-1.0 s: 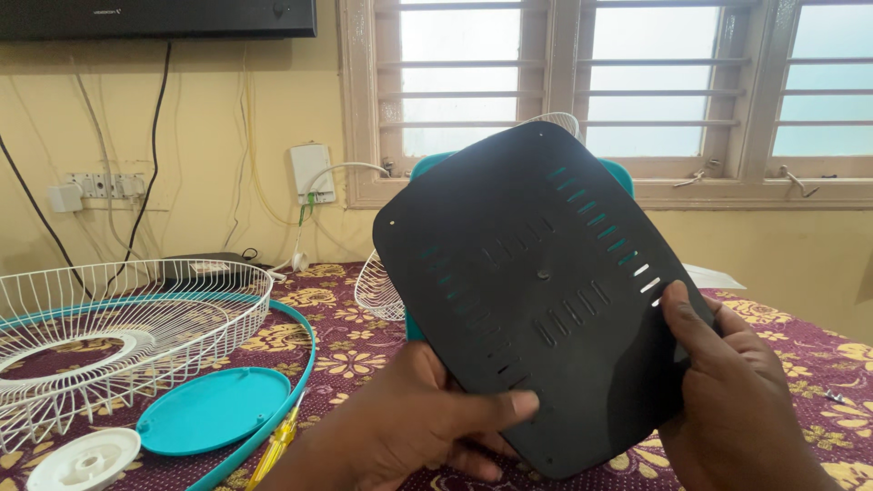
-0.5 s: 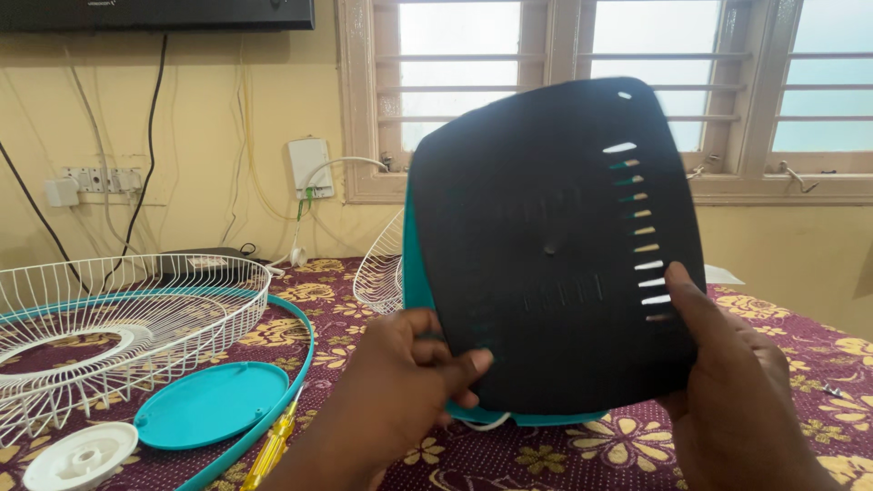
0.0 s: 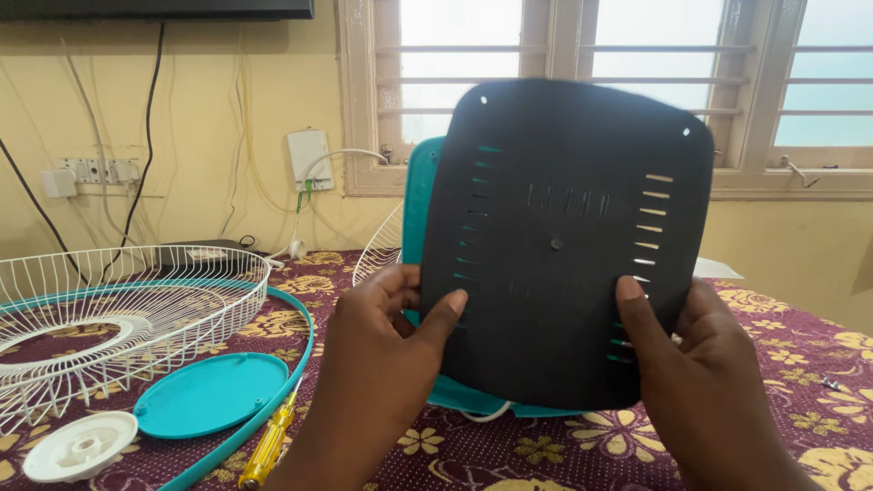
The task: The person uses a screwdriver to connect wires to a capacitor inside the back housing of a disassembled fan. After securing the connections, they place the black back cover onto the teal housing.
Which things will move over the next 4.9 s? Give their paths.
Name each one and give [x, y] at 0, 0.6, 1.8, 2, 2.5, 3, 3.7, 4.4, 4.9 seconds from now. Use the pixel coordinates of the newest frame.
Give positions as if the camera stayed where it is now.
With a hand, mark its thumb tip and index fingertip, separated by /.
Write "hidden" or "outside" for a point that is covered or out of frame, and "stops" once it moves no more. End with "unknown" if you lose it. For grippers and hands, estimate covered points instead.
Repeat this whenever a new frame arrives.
black slotted plastic fan cover: [559, 245] [520, 261] [517, 272] stops
left hand: [466, 297]/[449, 288] [441, 278]/[393, 281] [447, 292]/[397, 302] [449, 293]/[397, 303] stops
right hand: [632, 287]/[625, 286] [590, 321]/[632, 238] [572, 344]/[646, 240] [573, 338]/[645, 236] [569, 323]/[640, 232] [576, 325]/[646, 232] [575, 326]/[649, 236] stops

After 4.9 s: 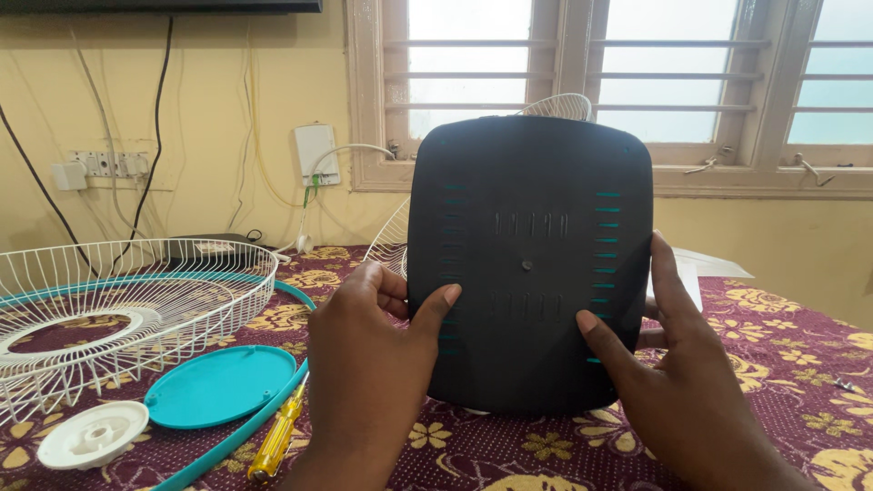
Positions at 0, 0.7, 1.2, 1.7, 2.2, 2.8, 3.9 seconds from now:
left hand: [460, 288]/[408, 302] [460, 287]/[408, 303] [462, 288]/[410, 304] [481, 288]/[390, 209] [543, 271]/[400, 192] [518, 270]/[402, 194] [512, 264]/[398, 202]
right hand: [585, 319]/[662, 234] [539, 355]/[651, 221] [534, 366]/[652, 221] [533, 365]/[661, 226] [539, 363]/[666, 237] [535, 358]/[652, 223] [651, 359]/[667, 356]

